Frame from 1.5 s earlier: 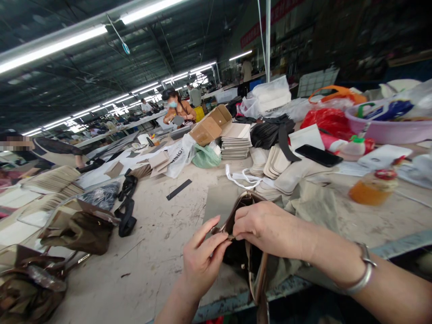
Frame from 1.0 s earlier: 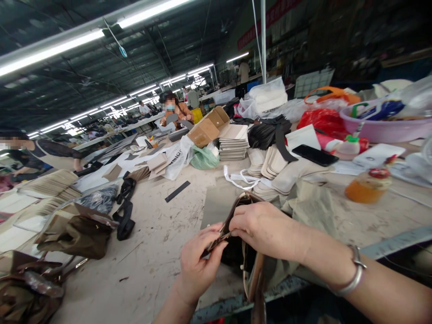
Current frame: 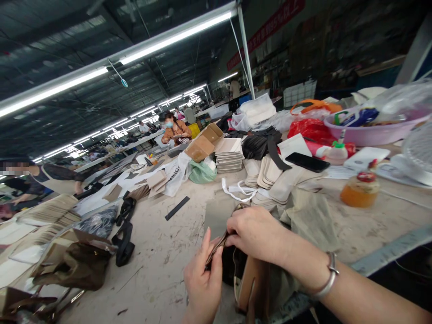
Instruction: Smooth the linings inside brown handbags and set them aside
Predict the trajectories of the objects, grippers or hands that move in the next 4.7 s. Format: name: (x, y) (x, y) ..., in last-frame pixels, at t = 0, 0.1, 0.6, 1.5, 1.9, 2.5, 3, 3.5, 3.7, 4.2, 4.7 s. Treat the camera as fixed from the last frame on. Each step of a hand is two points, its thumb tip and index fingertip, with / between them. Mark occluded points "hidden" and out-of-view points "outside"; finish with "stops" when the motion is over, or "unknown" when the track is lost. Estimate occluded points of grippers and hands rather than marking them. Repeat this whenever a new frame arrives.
brown handbag with lining: (244, 273) (246, 270) (247, 264) (254, 259) (249, 259) (250, 254) (250, 249) (249, 249) (249, 247) (248, 251) (249, 252)
left hand: (219, 252)/(209, 230) (218, 252)/(209, 230) (222, 251)/(215, 231) (230, 245)/(230, 247) (233, 230)/(228, 238) (227, 224)/(223, 238) (225, 224)/(222, 236) (231, 225)/(231, 230) (228, 223)/(227, 231) (233, 225)/(231, 228) (233, 216)/(229, 229)
right hand: (231, 237)/(235, 235) (235, 236)/(237, 233) (237, 223)/(238, 226) (245, 213)/(245, 219) (241, 217)/(241, 219) (253, 213)/(246, 213) (253, 205)/(254, 206) (248, 214)/(246, 210) (250, 204)/(246, 207) (247, 210)/(246, 213) (242, 208)/(244, 210)

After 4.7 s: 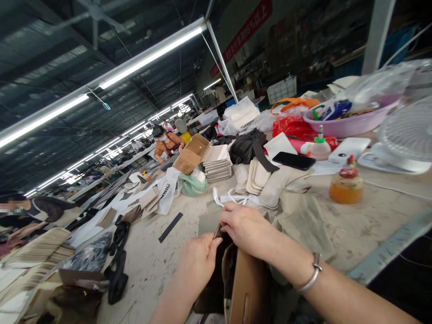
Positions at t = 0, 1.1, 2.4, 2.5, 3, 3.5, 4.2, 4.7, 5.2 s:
brown handbag with lining: (235, 279) (233, 280) (234, 282) (234, 282) (235, 284) (233, 282) (235, 277) (235, 267) (231, 272)
left hand: (216, 238)/(214, 253) (215, 258)/(212, 257) (218, 255)/(215, 253) (217, 252)/(216, 246) (216, 247)/(216, 256) (219, 246)/(214, 252) (220, 227)/(218, 238) (223, 224)/(222, 231) (223, 227)/(225, 226)
right hand: (224, 227)/(227, 229) (226, 230)/(228, 232) (222, 240)/(223, 241) (221, 237)/(224, 243) (223, 232)/(225, 235) (223, 229)/(221, 228) (233, 228)/(219, 203) (249, 195)/(240, 171) unknown

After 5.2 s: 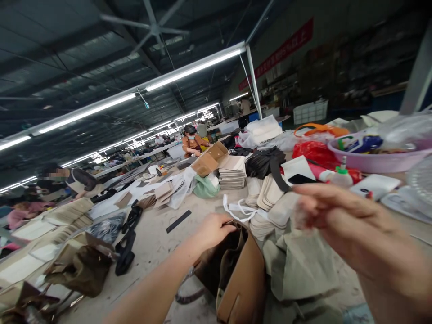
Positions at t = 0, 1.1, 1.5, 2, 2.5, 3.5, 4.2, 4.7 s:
brown handbag with lining: (233, 270) (208, 273) (219, 292) (220, 290) (216, 287) (220, 286) (221, 279) (221, 279)
left hand: (233, 229)/(234, 230) (174, 246)/(170, 259) (176, 263)/(173, 255) (207, 262)/(206, 255) (206, 258)/(204, 261) (216, 247)/(208, 255) (217, 238)/(212, 248) (215, 236)/(212, 247)

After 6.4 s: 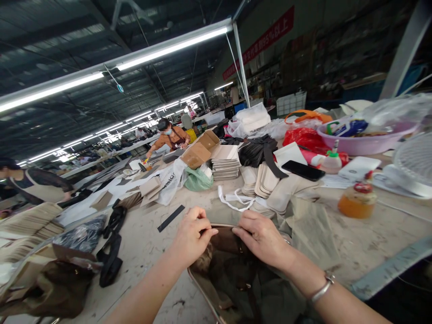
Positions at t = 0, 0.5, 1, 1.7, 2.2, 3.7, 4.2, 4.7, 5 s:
brown handbag with lining: (233, 274) (233, 273) (233, 272) (231, 275) (254, 276) (253, 264) (248, 268) (258, 264) (258, 265)
left hand: (215, 228)/(210, 236) (215, 226)/(211, 235) (214, 227)/(209, 238) (214, 237)/(211, 232) (232, 246)/(223, 231) (231, 230)/(228, 211) (214, 237)/(224, 210) (229, 220)/(228, 224) (226, 217)/(225, 221)
right hand: (236, 228)/(243, 239) (235, 225)/(243, 236) (223, 229)/(229, 231) (223, 229)/(233, 234) (247, 227)/(253, 234) (245, 219)/(244, 223) (247, 222)/(251, 226) (249, 217)/(253, 223) (248, 217)/(252, 222)

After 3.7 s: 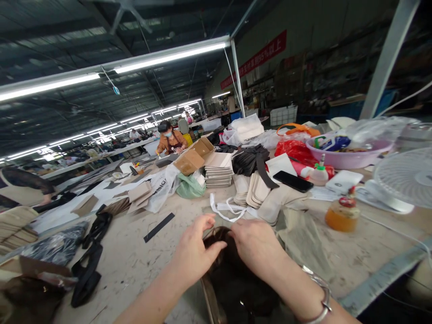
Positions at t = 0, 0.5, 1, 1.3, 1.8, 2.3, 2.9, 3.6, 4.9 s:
brown handbag with lining: (240, 283) (234, 288) (245, 283) (244, 283) (241, 286) (234, 294) (241, 293) stops
left hand: (219, 244)/(217, 223) (200, 253)/(213, 222) (217, 233)/(216, 238) (214, 230)/(214, 235) (213, 232)/(212, 237) (206, 253)/(204, 251) (215, 242)/(218, 235) (215, 239)/(215, 240) (218, 245)/(213, 231)

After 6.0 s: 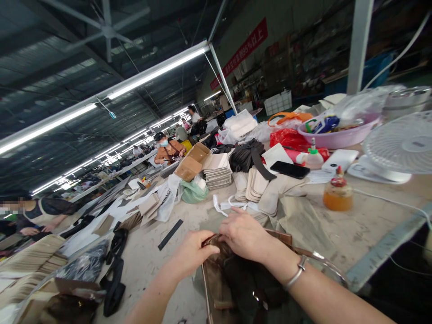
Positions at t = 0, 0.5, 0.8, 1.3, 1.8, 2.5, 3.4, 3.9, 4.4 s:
brown handbag with lining: (246, 283) (250, 278) (250, 283) (244, 292) (251, 289) (249, 284) (244, 294) (250, 284) (251, 283)
left hand: (216, 250)/(213, 254) (215, 238)/(209, 249) (219, 244)/(213, 254) (217, 247)/(220, 248) (222, 247)/(222, 248) (219, 244)/(217, 251) (215, 248)/(210, 253) (219, 238)/(222, 237) (222, 241)/(221, 245)
right hand: (222, 238)/(227, 240) (232, 238)/(223, 224) (230, 231)/(228, 232) (224, 235)/(223, 230) (233, 238)/(222, 228) (229, 211)/(229, 219) (221, 242)/(223, 239) (232, 234)/(221, 221) (233, 230)/(220, 217)

